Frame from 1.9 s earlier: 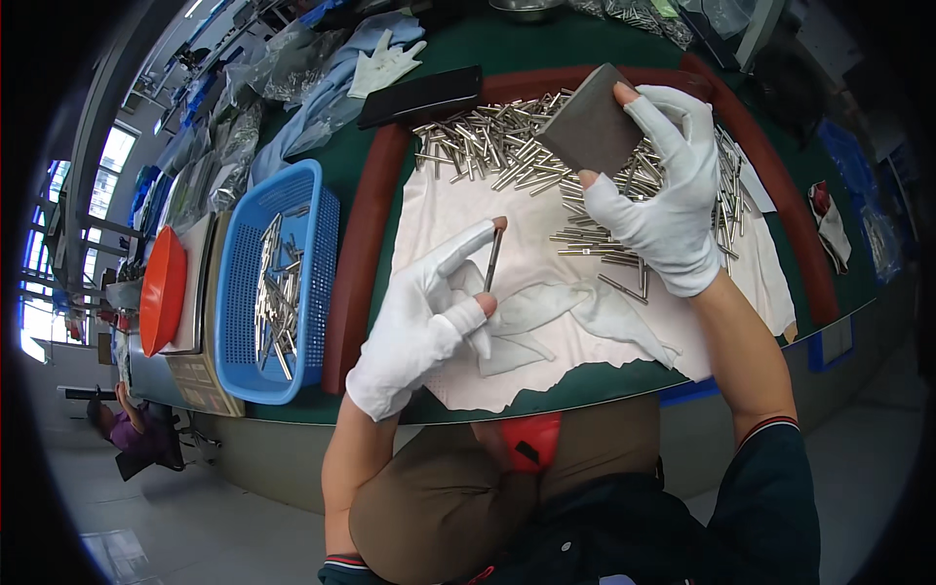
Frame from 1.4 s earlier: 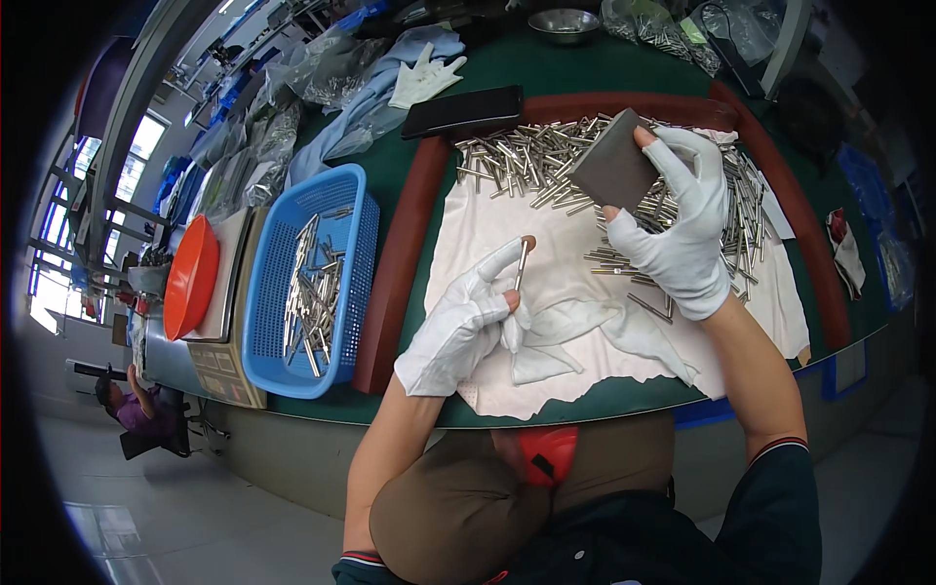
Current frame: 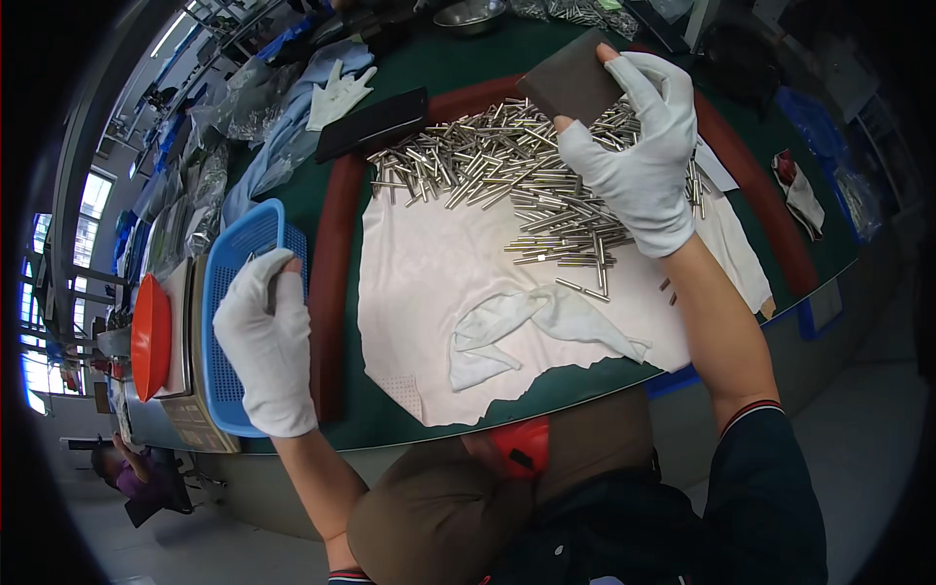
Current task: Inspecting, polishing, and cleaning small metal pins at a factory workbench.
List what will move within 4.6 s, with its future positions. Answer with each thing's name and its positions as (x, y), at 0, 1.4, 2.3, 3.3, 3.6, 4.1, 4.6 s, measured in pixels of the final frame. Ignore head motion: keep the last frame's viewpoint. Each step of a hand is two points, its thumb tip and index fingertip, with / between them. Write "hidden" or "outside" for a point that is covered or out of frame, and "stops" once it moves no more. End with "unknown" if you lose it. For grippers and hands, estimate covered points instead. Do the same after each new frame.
grey sanding block: (573, 80) (500, 186) (487, 193) (495, 195) (498, 195) (559, 145) (566, 150)
small metal pin: hidden (451, 214) (450, 229) (471, 221) (468, 228) (483, 242) (509, 261)
left hand: (288, 272)/(285, 259) (456, 248)/(443, 196) (452, 265)/(450, 208) (469, 264)/(462, 198) (468, 263)/(469, 203) (481, 286)/(485, 226) (500, 310)/(500, 237)
right hand: (567, 117)/(594, 49) (524, 233)/(504, 148) (506, 240)/(489, 151) (519, 232)/(487, 155) (521, 232)/(492, 154) (562, 187)/(588, 110) (568, 193)/(587, 116)

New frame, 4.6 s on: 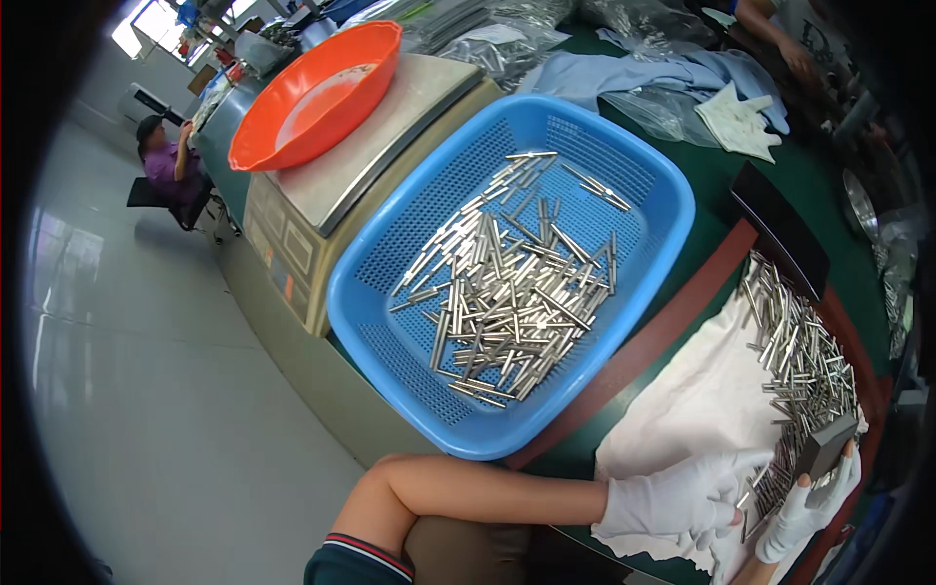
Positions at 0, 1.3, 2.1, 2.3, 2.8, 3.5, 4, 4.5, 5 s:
grey sanding block: (825, 448) (767, 457) (770, 466) stops
small metal pin: (752, 487) (729, 455) (722, 469) (718, 477) (717, 475) (721, 470) (723, 472) stops
left hand: (723, 517)/(755, 449) (716, 494)/(734, 426) (718, 500)/(742, 440) (715, 503)/(740, 446) (716, 501)/(743, 442) (720, 499)/(746, 435) (719, 509)/(741, 438) (721, 496)/(743, 429) (727, 496)/(742, 426)
right hand: (801, 475)/(847, 443) (738, 492)/(794, 443) (730, 495)/(797, 452) (730, 494)/(799, 454) (728, 494)/(799, 454) (731, 486)/(803, 451) (732, 485)/(804, 458) (724, 483)/(797, 477) (723, 482)/(797, 476)

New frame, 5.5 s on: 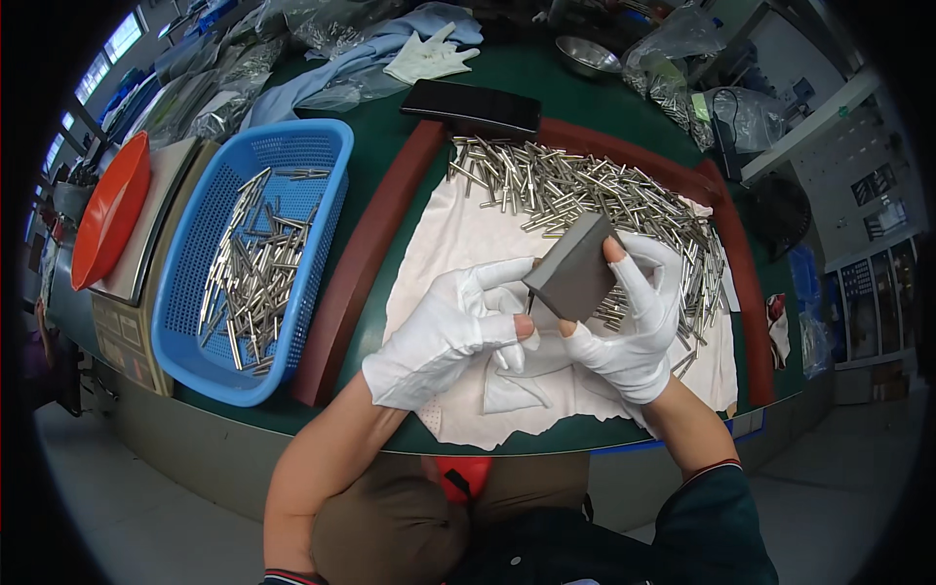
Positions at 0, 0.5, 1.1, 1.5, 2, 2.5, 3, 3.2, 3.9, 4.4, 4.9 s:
grey sanding block: (572, 268) (570, 268) (573, 275) (554, 277) (555, 278) (576, 270) (571, 269) (570, 270) (570, 275) (560, 279) (560, 284)
small metal pin: (531, 297) (531, 305) (527, 295) (526, 322) (524, 322) (524, 282) (520, 282) (520, 283) (521, 288) (518, 312) (518, 319)
left hand: (529, 327)/(534, 270) (534, 324)/(534, 270) (530, 329)/(533, 273) (534, 344)/(535, 299) (530, 345)/(531, 289) (517, 321)/(529, 255) (520, 315)/(524, 256) (518, 320)/(525, 260) (520, 328)/(516, 264) (519, 338)/(526, 277) (522, 343)/(533, 283)
right hand: (556, 317)/(602, 235) (553, 315)/(595, 230) (558, 326)/(595, 242) (548, 324)/(573, 255) (553, 322)/(575, 253) (564, 319)/(604, 234) (564, 316)/(594, 237) (563, 317)/(590, 237) (561, 321)/(591, 246) (562, 330)/(574, 248) (564, 331)/(574, 253)

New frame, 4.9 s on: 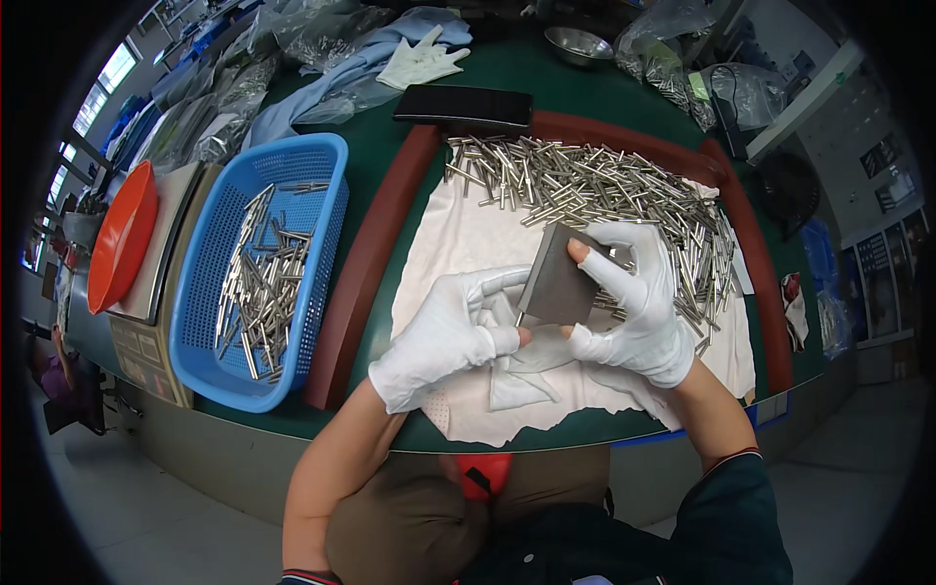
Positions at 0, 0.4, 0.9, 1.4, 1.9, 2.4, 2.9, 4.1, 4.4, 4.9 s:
grey sanding block: (559, 276) (582, 259) (569, 271) (582, 259) (565, 269) (579, 267) (575, 268) (549, 257) (631, 209) (674, 188)
small metal pin: (521, 314) (523, 289) (525, 286) (517, 277) (520, 280) (517, 272) (521, 277) (530, 310) (502, 273) hidden
left hand: (525, 339)/(534, 278) (512, 331)/(521, 265) (526, 329)/(521, 265) (525, 322)/(507, 255) (524, 323)/(507, 254) (517, 312)/(519, 247) (522, 317)/(519, 250) (535, 326)/(534, 271) (494, 315)/(494, 245) (209, 283)/(210, 258)
right hand: (568, 324)/(568, 244) (584, 311)/(595, 229) (565, 318)/(584, 240) (580, 301)/(601, 229) (561, 309)/(579, 246) (566, 310)/(597, 238) (564, 313)/(593, 243) (550, 310)/(570, 219) (610, 249)/(662, 182) (647, 223)/(702, 172)

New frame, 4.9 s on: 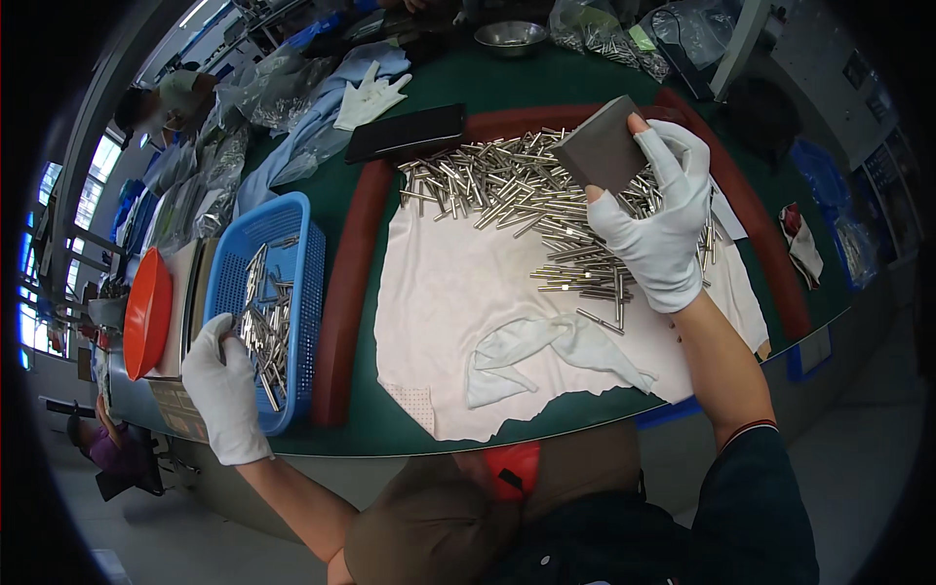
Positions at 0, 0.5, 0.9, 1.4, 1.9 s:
grey sanding block: (601, 148) (626, 128) (617, 128) (577, 175) (527, 233)
small metal pin: hidden hidden hidden (473, 239) (489, 255)
left hand: (224, 336)/(221, 316) (486, 227)/(492, 216) (519, 208)/(522, 205) (472, 263)/(470, 239) (491, 288)/(482, 229)
right hand: (587, 192)/(624, 122) (615, 163)/(655, 101) (596, 169)/(645, 107) (571, 226)/(596, 141) (547, 282)/(530, 195)

